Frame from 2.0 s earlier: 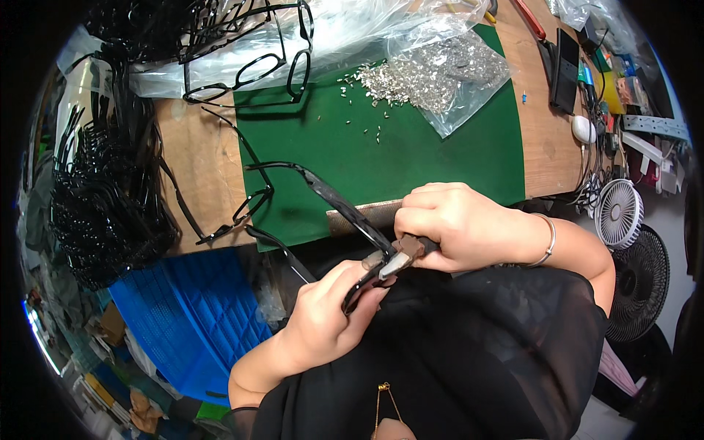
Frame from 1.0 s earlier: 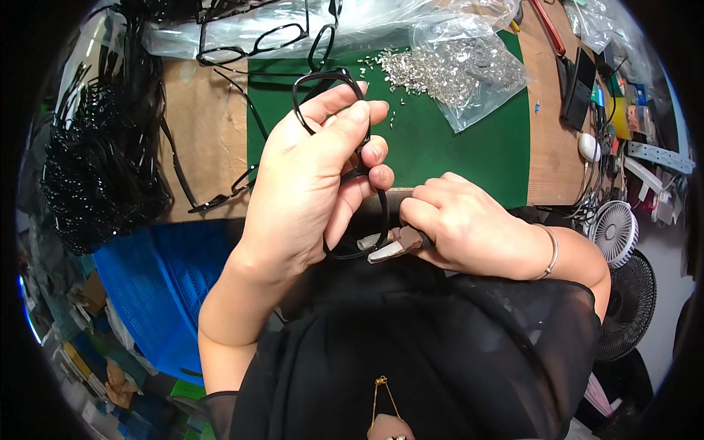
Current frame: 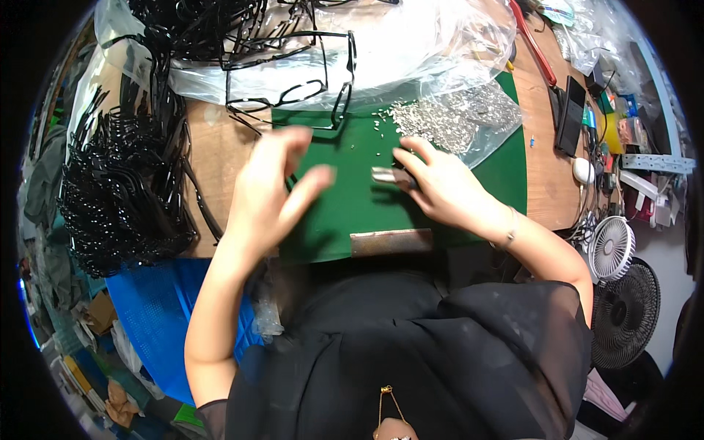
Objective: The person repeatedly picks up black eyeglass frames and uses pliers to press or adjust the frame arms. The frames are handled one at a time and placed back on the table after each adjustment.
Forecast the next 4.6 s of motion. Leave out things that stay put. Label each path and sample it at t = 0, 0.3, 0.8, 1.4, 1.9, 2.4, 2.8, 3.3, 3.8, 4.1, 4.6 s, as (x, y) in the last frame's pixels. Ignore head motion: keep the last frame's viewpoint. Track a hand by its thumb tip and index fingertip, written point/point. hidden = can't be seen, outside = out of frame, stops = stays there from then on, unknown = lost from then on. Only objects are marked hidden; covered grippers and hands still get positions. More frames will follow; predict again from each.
metal pliers: (400, 177) (412, 203) (400, 153) (462, 214) (449, 211) (427, 259) (438, 232) (398, 168) (393, 164) (421, 177) (436, 196)
black eyeglass frame: (348, 79) (383, 40) (293, 163) (375, 166) (389, 170) (385, 176) (376, 170) (333, 241) (386, 261) (377, 254) (395, 247)
left hand: (317, 181)/(299, 149) (376, 54)/(378, 60) (372, 274)/(241, 177) (411, 246)/(366, 176) (419, 264)/(366, 173) (407, 268)/(356, 177) (396, 269)/(344, 171) (371, 340)/(300, 209) (405, 289)/(395, 250) (400, 284)/(380, 236) (410, 282)/(392, 235)
right hand: (412, 187)/(409, 162) (424, 209)/(419, 172) (409, 165)/(417, 159) (427, 230)/(430, 228) (428, 252)/(428, 247) (429, 278)/(435, 262) (434, 251)/(440, 239) (412, 180)/(415, 172) (400, 176)/(411, 168) (407, 195)/(414, 189) (405, 224)/(409, 220)

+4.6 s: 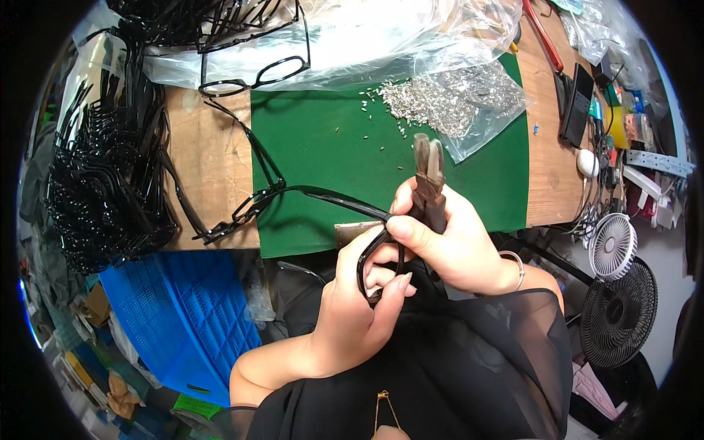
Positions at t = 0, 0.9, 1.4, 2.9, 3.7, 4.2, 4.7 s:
metal pliers: (429, 187) (405, 278) (420, 250) (412, 138) (439, 196) (423, 267) (415, 258)
black eyeglass frame: (381, 244) (364, 299) (328, 275) hidden (272, 199) stops
black eyeglass frame: (253, 80) (253, 80) (253, 80) (257, 163) (356, 153) (357, 172) (371, 170)
left hand: (399, 280)/(379, 228) (373, 320)/(379, 295) (345, 302)/(345, 264) (366, 303)/(210, 166) (401, 247)/(339, 166) (401, 279)/(324, 171) (405, 275)/(346, 168)
right hand: (392, 219)/(398, 213) (408, 283)/(412, 264) (405, 271)/(415, 247) (418, 153)/(425, 146) (404, 240)/(406, 224) (423, 292)/(427, 270) (423, 278)/(438, 259)

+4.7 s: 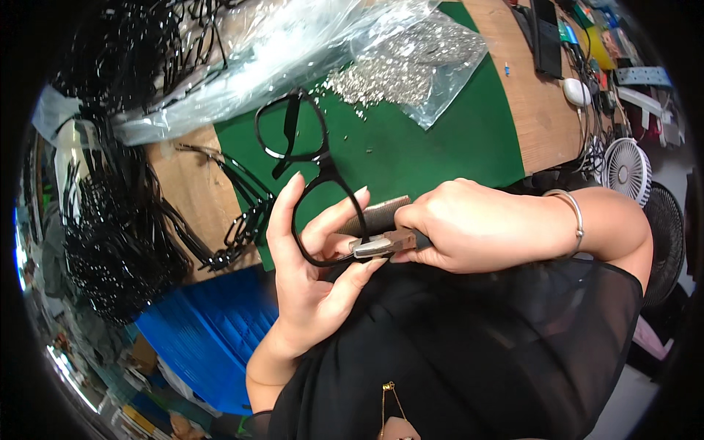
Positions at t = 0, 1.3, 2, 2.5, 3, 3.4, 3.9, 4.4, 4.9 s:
metal pliers: (398, 241) (387, 158) (382, 168) (400, 248) (382, 256) (384, 214) (373, 194) (347, 169) (356, 136)
black eyeglass frame: (321, 168) (333, 243) (342, 242) (337, 282) (343, 289) (294, 248) (256, 241) stops
black eyeglass frame: hidden hidden hidden hidden hidden hidden hidden (152, 89) (197, 220)
left hand: (383, 262)/(292, 176) (365, 270)/(335, 227) (381, 265)/(344, 219) (366, 312)/(355, 263) (356, 301)/(354, 276) (315, 261)/(306, 230) (248, 202)/(224, 171) (121, 123)/(143, 104) (287, 291)/(175, 235)
right hand: (408, 260)/(425, 237) (371, 189)/(377, 176) (350, 212)/(356, 207) (390, 265)/(389, 241) (380, 261)/(378, 239) (380, 249)/(383, 216) (362, 224)/(369, 199) (368, 176)/(351, 144) (368, 146)/(368, 135)

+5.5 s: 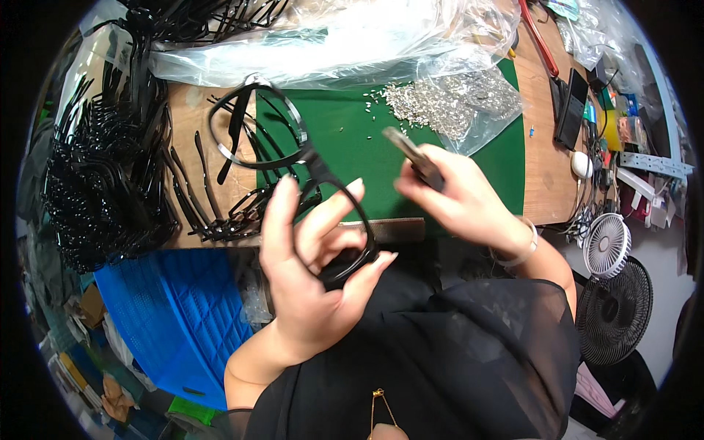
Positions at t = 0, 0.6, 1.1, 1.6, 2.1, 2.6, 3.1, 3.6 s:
metal pliers: (419, 163) (441, 180) (440, 210) (458, 210) (399, 252) (372, 180) (393, 183) (386, 151)
black eyeglass frame: (309, 165) (352, 142) (370, 149) (348, 148) (346, 150) (298, 132) (208, 246) (355, 251)
left hand: (379, 262)/(279, 176) (399, 241)/(334, 151) (409, 259)/(342, 153) (395, 270)/(313, 151) (391, 266)/(307, 150) (351, 262)/(258, 127) (280, 367)/(198, 204) (373, 286)/(351, 236)
right hand: (401, 189)/(409, 180) (406, 231)/(409, 224) (407, 261)/(388, 227) (419, 271)/(404, 231) (408, 271)/(421, 252) (382, 185)/(380, 158) (411, 192)/(407, 159) (397, 165)/(403, 153)

